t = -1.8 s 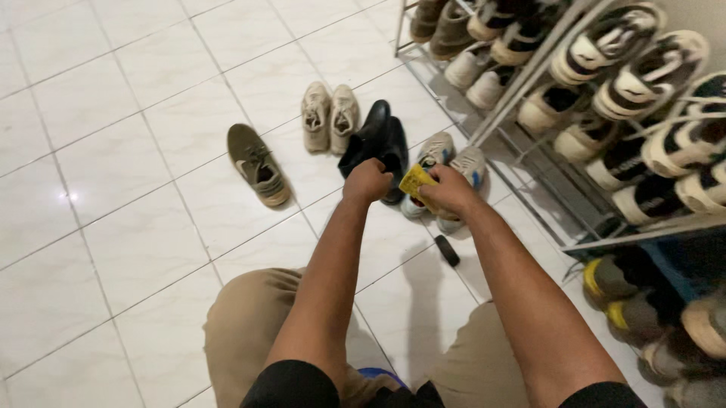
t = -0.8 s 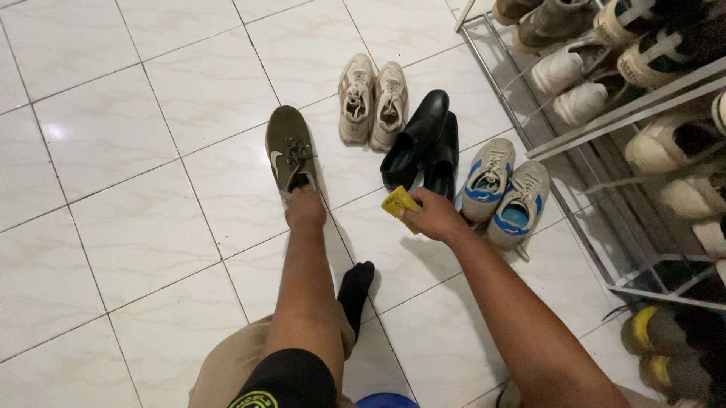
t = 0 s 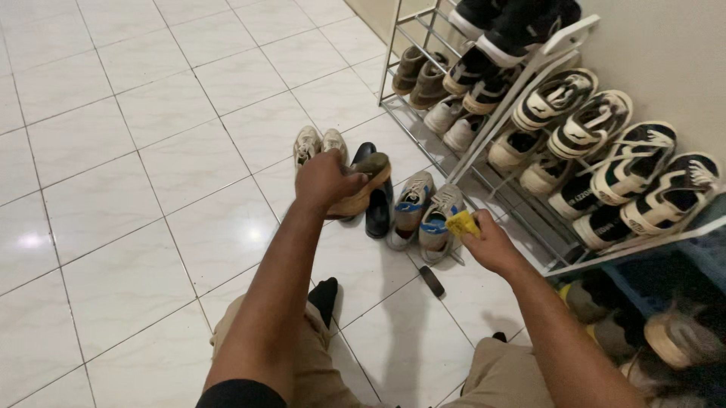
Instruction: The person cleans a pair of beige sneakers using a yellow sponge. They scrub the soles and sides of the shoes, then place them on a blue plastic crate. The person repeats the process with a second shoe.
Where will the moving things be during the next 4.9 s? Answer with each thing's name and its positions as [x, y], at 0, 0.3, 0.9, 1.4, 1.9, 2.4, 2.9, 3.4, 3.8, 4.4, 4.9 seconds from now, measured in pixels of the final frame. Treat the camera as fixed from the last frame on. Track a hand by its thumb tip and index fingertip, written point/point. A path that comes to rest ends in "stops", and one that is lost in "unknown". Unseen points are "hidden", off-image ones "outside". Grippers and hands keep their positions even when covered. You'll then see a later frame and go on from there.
olive green sneaker with tan sole: [358, 184] [428, 202] [468, 198] [452, 192] [446, 193] [442, 197] [436, 199] [441, 194] [445, 194] [434, 199] [431, 214]
yellow sponge with green scouring side: [462, 224] [496, 228] [467, 221] [460, 209] [453, 215] [457, 206] [456, 207] [470, 205] [487, 203] [479, 204] [462, 216]
left hand: [365, 180]/[338, 172] [423, 206]/[395, 192] [459, 211]/[432, 200] [445, 204]/[415, 195] [436, 208]/[406, 196] [433, 212]/[407, 196] [428, 213]/[404, 196] [427, 225]/[411, 204] [429, 232]/[416, 214] [431, 245]/[431, 234] [441, 260]/[455, 246]
right hand: [462, 235]/[468, 222] [498, 232]/[493, 210] [454, 244]/[476, 202] [458, 235]/[465, 202] [451, 239]/[455, 208] [459, 230]/[464, 200] [459, 232]/[460, 200] [471, 226]/[472, 197] [484, 218]/[489, 190] [480, 218]/[477, 190] [462, 229]/[462, 196]

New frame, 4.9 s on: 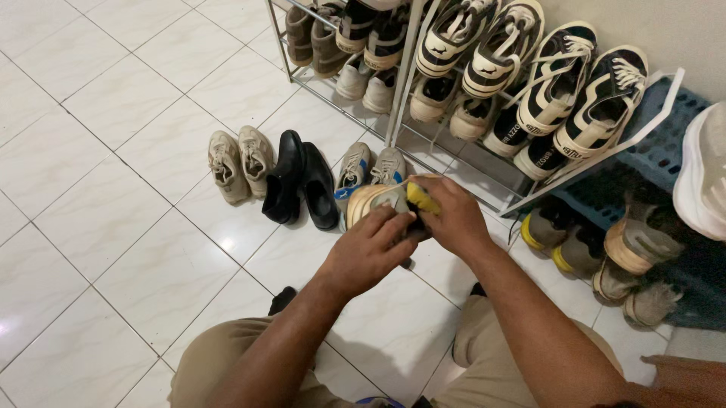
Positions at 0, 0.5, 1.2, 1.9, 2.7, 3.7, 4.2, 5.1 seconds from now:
olive green sneaker with tan sole: [386, 204] [402, 194] [428, 193] [396, 184] [390, 186] [381, 185] [385, 170] [414, 168]
yellow sponge with green scouring side: [421, 197] [431, 195] [405, 215] [413, 183] [431, 168] [407, 175] [474, 149] [414, 171]
left hand: [404, 253]/[414, 236] [366, 220]/[361, 188] [381, 202]/[380, 210] [378, 200]/[358, 191] [376, 200]/[350, 186] [373, 198]/[346, 183] [350, 189]/[346, 188] [365, 196]/[375, 202]
right hand: [423, 211]/[415, 177] [435, 209]/[429, 176] [413, 222]/[392, 204] [412, 207]/[411, 171] [429, 190]/[430, 162] [409, 201]/[408, 169] [464, 167]/[478, 143] [424, 188]/[414, 167]

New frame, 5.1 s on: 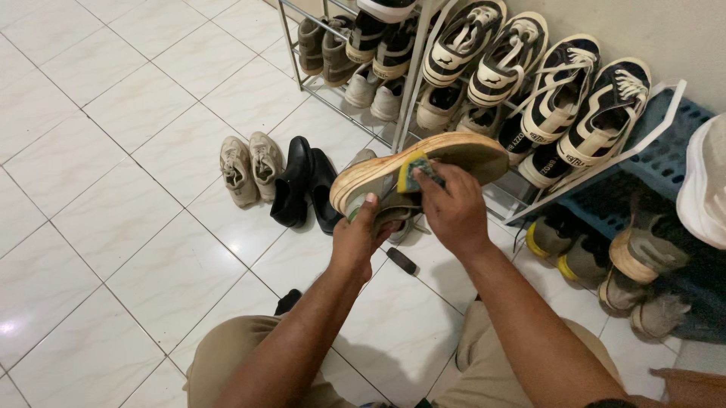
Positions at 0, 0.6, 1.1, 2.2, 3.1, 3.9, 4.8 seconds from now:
olive green sneaker with tan sole: [417, 170] [400, 175] [383, 190] [389, 179] [393, 161] [383, 183] [379, 202]
yellow sponge with green scouring side: [417, 172] [463, 152] [409, 178] [451, 160] [493, 146] [436, 163] [400, 184]
left hand: [369, 197]/[379, 204] [367, 194]/[360, 195] [392, 207]/[361, 192] [372, 192]/[338, 174] [343, 184]/[351, 186] [373, 195]/[344, 183] [399, 221]/[357, 185]
right hand: [427, 190]/[417, 168] [461, 172]/[469, 144] [411, 203]/[408, 173] [443, 180]/[451, 155] [483, 161]/[490, 156] [435, 186]/[436, 162] [406, 209]/[394, 187]

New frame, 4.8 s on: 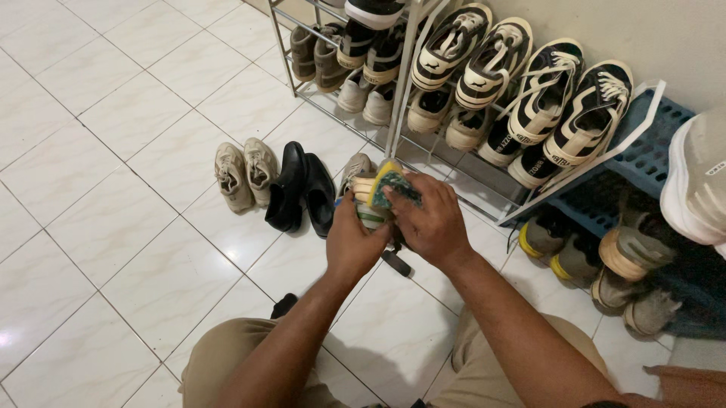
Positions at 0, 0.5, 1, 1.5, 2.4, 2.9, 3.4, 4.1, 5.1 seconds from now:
olive green sneaker with tan sole: [372, 204] [381, 216] [372, 192] [360, 163] [365, 174] [370, 177] [369, 178] [373, 192] [366, 168]
yellow sponge with green scouring side: [391, 186] [395, 191] [399, 182] [422, 164] [414, 168] [415, 174] [413, 173] [398, 183] [450, 155]
left hand: [391, 223]/[351, 188] [389, 232]/[372, 191] [375, 207]/[338, 167] [359, 182]/[315, 146] [369, 192]/[326, 156] [375, 192]/[332, 160] [372, 192]/[331, 163] [381, 212]/[351, 176] [322, 173]/[314, 170]
right hand: [398, 210]/[385, 189] [394, 218]/[388, 191] [402, 207]/[397, 184] [428, 191]/[428, 168] [414, 193]/[418, 174] [413, 192]/[417, 173] [410, 193]/[418, 175] [398, 206]/[390, 187] [446, 173]/[450, 151]

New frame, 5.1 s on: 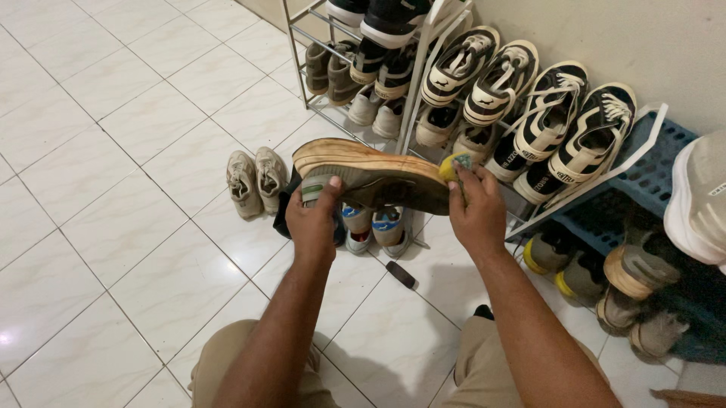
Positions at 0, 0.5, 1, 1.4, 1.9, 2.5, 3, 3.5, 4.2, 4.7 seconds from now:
olive green sneaker with tan sole: [374, 178] [388, 176] [389, 179] [379, 197] [381, 202] [389, 180] [400, 182] [408, 235] [394, 247] [397, 231]
yellow sponge with green scouring side: [456, 168] [480, 155] [478, 161] [423, 182] [404, 192] [474, 165] [494, 175] [421, 198] [409, 202] [421, 189]
left hand: [333, 180]/[324, 178] [335, 189]/[337, 191] [342, 192]/[340, 193] [370, 206]/[345, 200] [375, 207]/[353, 201] [338, 190]/[342, 193] [339, 195]/[350, 200] [396, 222]/[377, 190] [381, 212]/[376, 203] [365, 197]/[358, 186]
right hand: [452, 185]/[456, 164] [472, 176]/[482, 152] [477, 178]/[479, 160] [427, 202]/[421, 183] [410, 207]/[402, 194] [470, 188]/[479, 167] [472, 182]/[484, 169] [434, 211]/[435, 189] [412, 225]/[409, 194] [422, 215]/[429, 193]

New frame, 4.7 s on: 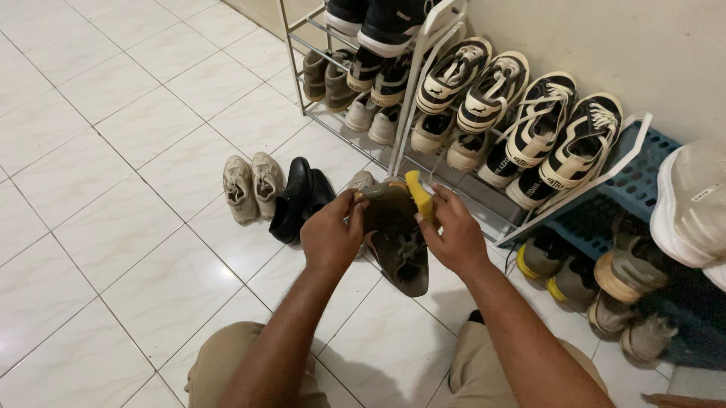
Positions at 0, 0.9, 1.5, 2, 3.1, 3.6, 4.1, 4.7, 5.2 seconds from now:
olive green sneaker with tan sole: [396, 236] [394, 224] [361, 193] [373, 192] [366, 207] [372, 225] [384, 215] stops
yellow sponge with green scouring side: [420, 195] [418, 190] [441, 209] [462, 192] [442, 185] [415, 181] [431, 185] [417, 192] [415, 191]
left hand: [365, 202]/[358, 191] [349, 195]/[345, 184] [296, 181]/[296, 175] [305, 189]/[306, 184] [398, 236]/[387, 194] [372, 227]/[376, 197] [372, 208]/[367, 187] [405, 226]/[359, 184] [408, 225]/[362, 185]
right hand: [421, 220]/[428, 198] [422, 208]/[421, 182] [443, 208]/[439, 205] [447, 191]/[440, 191] [426, 217]/[449, 171] [420, 205]/[423, 184] [419, 218]/[428, 196] [408, 227]/[411, 203] [410, 225]/[411, 203]

